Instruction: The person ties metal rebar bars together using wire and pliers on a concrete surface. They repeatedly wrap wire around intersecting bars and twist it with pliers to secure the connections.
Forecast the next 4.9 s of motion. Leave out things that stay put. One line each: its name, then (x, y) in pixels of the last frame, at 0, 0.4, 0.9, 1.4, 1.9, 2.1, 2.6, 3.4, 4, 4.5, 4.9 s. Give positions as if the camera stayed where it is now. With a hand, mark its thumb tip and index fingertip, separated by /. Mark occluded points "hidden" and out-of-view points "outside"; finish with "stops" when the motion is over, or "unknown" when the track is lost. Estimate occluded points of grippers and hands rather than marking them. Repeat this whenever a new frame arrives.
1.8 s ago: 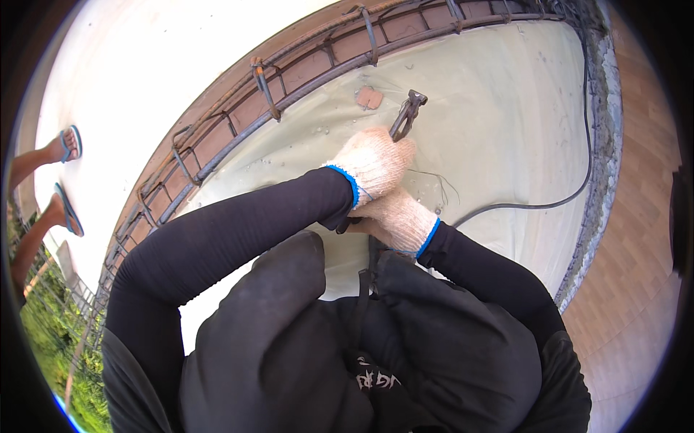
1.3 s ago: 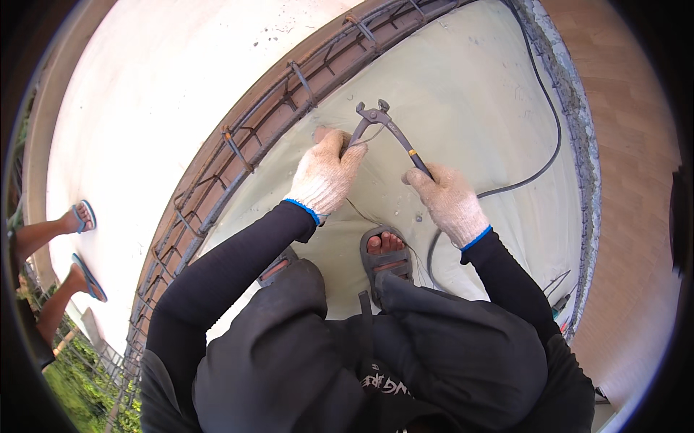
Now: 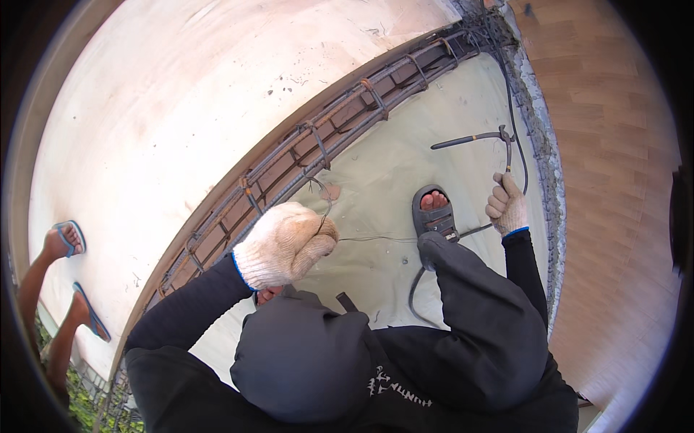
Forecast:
black-handled end-cutting pliers: (493, 139) (460, 147) (468, 140) stops
thin tie wire: (347, 239) (327, 184) (444, 160) (435, 140) (415, 152) (399, 160) (414, 153) (344, 162) (405, 192) (406, 146) (389, 173)
left hand: (331, 246)/(324, 245) (340, 162)/(284, 192) (458, 189)/(430, 200) (426, 133)/(423, 159) (393, 144)/(410, 169) (382, 144)/(402, 158) (393, 144)/(413, 164) (180, 127)/(193, 132) (358, 253)/(365, 249) (389, 223)/(373, 231) (382, 166)/(380, 155)
right hand: (509, 175)/(497, 179) (465, 177)/(463, 182) (457, 126)/(426, 132) (445, 111)/(425, 104) (424, 125)/(417, 98) (426, 129)/(419, 98) (425, 120)/(410, 122) (426, 129)/(414, 105) (410, 115)/(395, 127) (398, 136)/(385, 146) (393, 174)/(384, 189)

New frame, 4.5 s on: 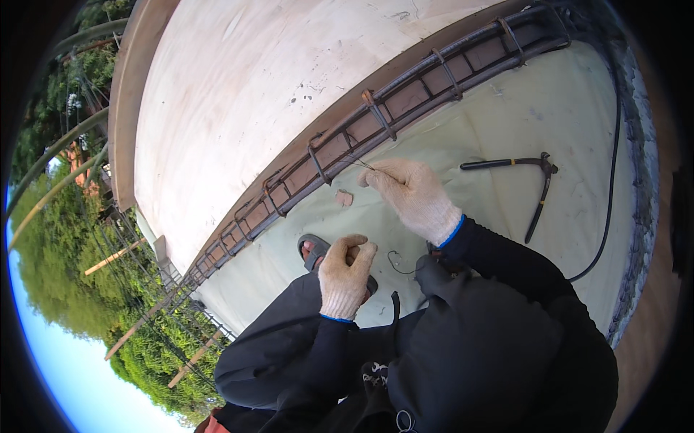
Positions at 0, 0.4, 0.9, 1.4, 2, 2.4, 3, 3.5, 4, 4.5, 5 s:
thin tie wire: (386, 184) (362, 208) (405, 196) (437, 157) (406, 183) (388, 176) (391, 181) (387, 169) (401, 167) (418, 153) (444, 186)
left hand: (374, 247)/(363, 247) (352, 201)/(349, 192) (377, 164)/(377, 157) (422, 147)/(443, 158) (388, 189)/(380, 215) (374, 182)/(366, 207) (378, 187)/(368, 210) (377, 174)/(373, 194) (393, 171)/(406, 185) (418, 158)/(436, 170) (376, 155)/(358, 135)
right hand: (370, 175)/(362, 180) (363, 211)/(364, 219) (409, 192)/(397, 201) (439, 163)/(435, 170) (431, 155)/(426, 160) (406, 144)/(405, 151) (405, 150)/(405, 158) (404, 137)/(402, 146) (404, 140)/(409, 143) (411, 149)/(415, 156) (419, 147)/(424, 142)

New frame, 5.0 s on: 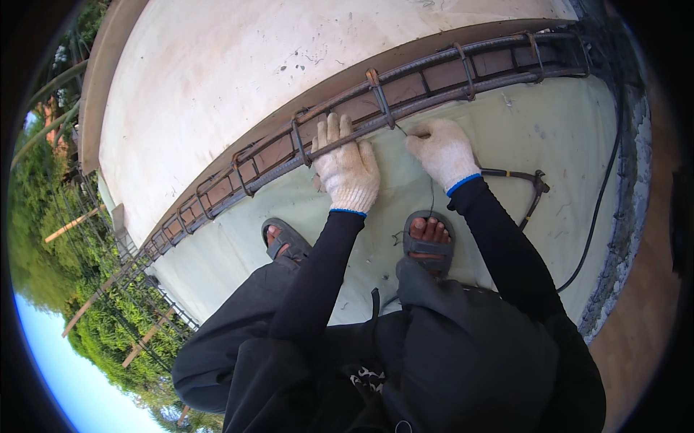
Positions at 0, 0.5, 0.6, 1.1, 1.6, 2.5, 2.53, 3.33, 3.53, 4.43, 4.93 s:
thin tie wire: (430, 186) (444, 186) (445, 189) (443, 198) (432, 196) (405, 132) (406, 132) (402, 128) (429, 198) (411, 177) (416, 170)
left hand: (362, 142)/(346, 118) (382, 103)/(369, 100) (380, 102)/(369, 99) (379, 124)/(370, 122) (393, 134)/(382, 126) (379, 130)/(384, 133) (380, 130)/(385, 133) (388, 142)/(387, 138) (391, 143)/(394, 134) (388, 133)/(393, 144) (388, 146)/(399, 156)
right hand: (411, 141)/(416, 137) (416, 135)/(420, 127) (416, 135)/(422, 126) (416, 130)/(422, 125) (402, 135)/(406, 125) (414, 138)/(413, 129) (413, 138)/(412, 129) (408, 129)/(412, 124) (402, 128)/(405, 120) (395, 132)/(397, 131) (412, 131)/(397, 122)

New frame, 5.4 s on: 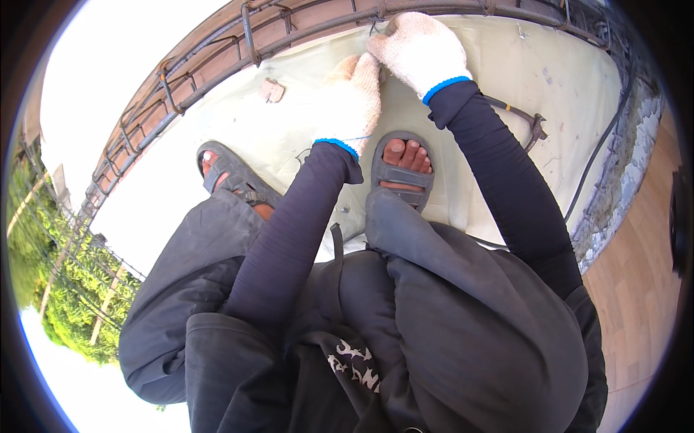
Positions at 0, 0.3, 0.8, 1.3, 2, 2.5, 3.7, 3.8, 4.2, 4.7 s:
thin tie wire: (375, 49) (371, 46) (368, 35) (369, 106) (316, 109) (387, 32) (402, 40) (393, 70) (370, 84) (359, 61)
left hand: (367, 56)/(371, 70) (364, 64)/(369, 68) (360, 59)/(362, 55) (345, 25)/(351, 33) (420, 47)/(402, 40) (413, 92)/(411, 76) (355, 31)/(365, 46) (367, 29)/(366, 46) (355, 45)/(338, 53) (361, 75)/(368, 97)
right hand: (376, 42)/(395, 36) (378, 42)/(388, 23) (383, 38)/(389, 32) (394, 39)/(394, 30) (371, 54)/(366, 44) (409, 47)/(398, 54) (414, 60)/(398, 68) (394, 85)/(382, 101) (409, 95)/(413, 95) (506, 161)/(518, 160)

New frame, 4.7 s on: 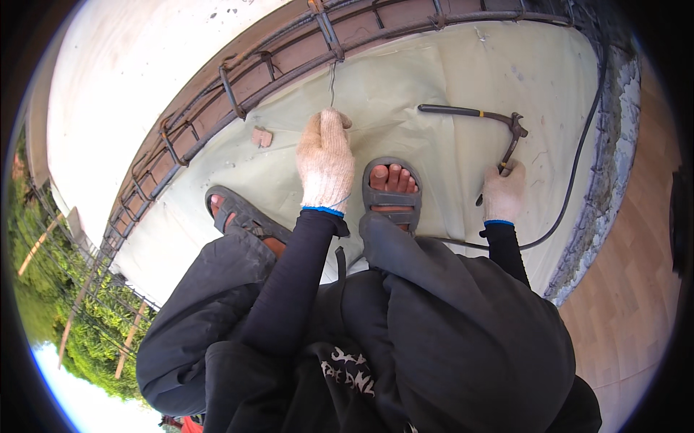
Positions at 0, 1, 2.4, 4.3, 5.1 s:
black-handled end-cutting pliers: (500, 128) (378, 122) (334, 118) (313, 129) (331, 137)
thin tie wire: (332, 100) (341, 109) (313, 106) (320, 108) (421, 134)
left hand: (336, 112)/(347, 130) (348, 130)/(366, 141) (309, 124)/(315, 154) (286, 159)/(303, 168) (345, 183)/(349, 192)
right hand: (494, 164)/(506, 161) (386, 148)/(366, 129) (338, 125)/(309, 110) (301, 97)/(294, 111) (318, 114)/(323, 117)

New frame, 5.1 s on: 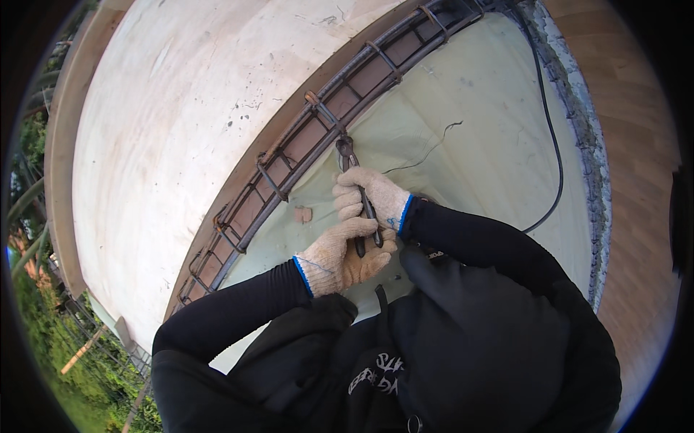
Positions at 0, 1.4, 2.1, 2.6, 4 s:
black-handled end-cutting pliers: (356, 189) (352, 179) (371, 178) (368, 166) (372, 174)
thin tie wire: (418, 162) (431, 184) hidden hidden hidden
left hand: (378, 221)/(384, 228) (356, 231)/(359, 265) (374, 147)/(385, 160) (375, 151)/(391, 170) (388, 155)/(397, 164)
right hand: (338, 179)/(343, 180) (335, 186)/(340, 188) (387, 230)/(392, 210) (386, 210)/(384, 201) (391, 210)/(387, 208)

